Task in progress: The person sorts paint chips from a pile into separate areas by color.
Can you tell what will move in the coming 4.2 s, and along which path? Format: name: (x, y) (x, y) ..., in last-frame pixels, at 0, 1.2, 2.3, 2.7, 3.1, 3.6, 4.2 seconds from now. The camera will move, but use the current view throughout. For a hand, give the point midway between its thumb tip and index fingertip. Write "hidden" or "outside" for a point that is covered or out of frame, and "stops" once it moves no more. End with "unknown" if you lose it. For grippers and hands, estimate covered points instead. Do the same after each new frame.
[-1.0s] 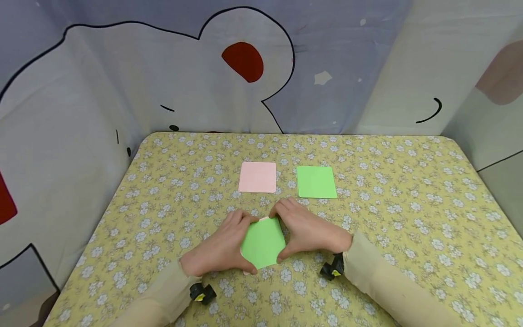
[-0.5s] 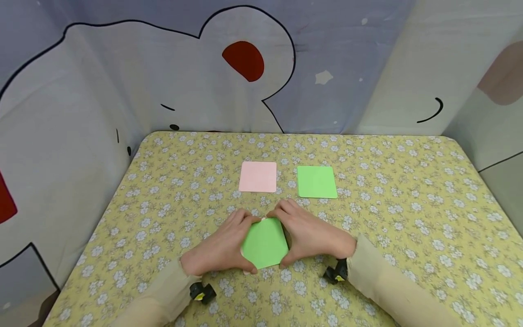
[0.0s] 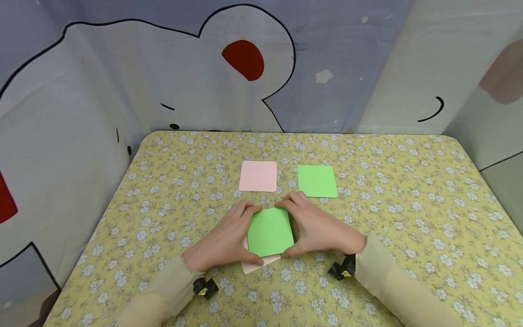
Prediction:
green square paint chip: (270, 232) (289, 214) (309, 202) (314, 196) (318, 187) (317, 178) (316, 181)
left hand: (261, 233) (276, 213) (297, 202) (302, 194) (306, 186) (307, 178) (306, 179)
right hand: (275, 230) (293, 213) (312, 203) (317, 196) (320, 186) (321, 178) (321, 180)

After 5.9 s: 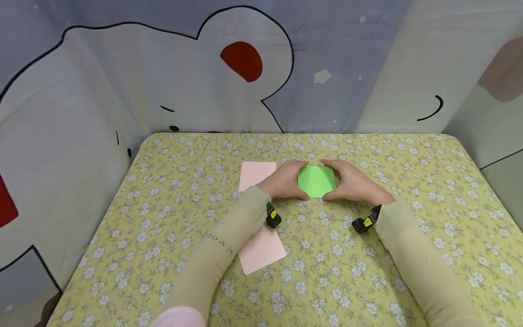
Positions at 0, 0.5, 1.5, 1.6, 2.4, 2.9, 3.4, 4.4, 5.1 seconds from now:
pink square paint chip: (261, 246) (261, 246) (261, 246) (261, 246) (261, 246) (261, 246) (261, 244) (263, 244) (268, 226)
left hand: (307, 179) (295, 173) (279, 185) (277, 188) (258, 206) (254, 232) (256, 243) (258, 243) (259, 228)
right hand: (317, 179) (318, 175) (304, 186) (302, 189) (287, 202) (276, 214) (268, 226) (266, 242) (271, 223)

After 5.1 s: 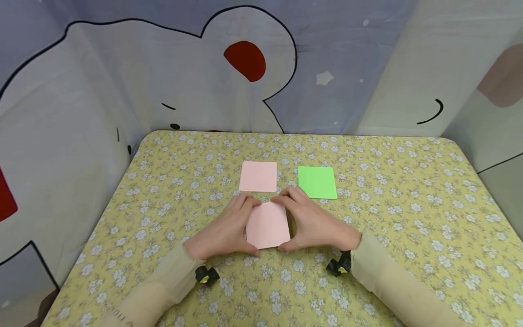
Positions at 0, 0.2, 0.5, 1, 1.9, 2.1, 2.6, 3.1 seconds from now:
pink square paint chip: (268, 225) (269, 218) (269, 210) (267, 197) (261, 171) (261, 172) (260, 176) (259, 176)
left hand: (259, 227) (260, 220) (259, 213) (258, 199) (251, 172) stops
right hand: (272, 222) (274, 216) (275, 209) (274, 196) (268, 172) (268, 172) (266, 175) (263, 174)

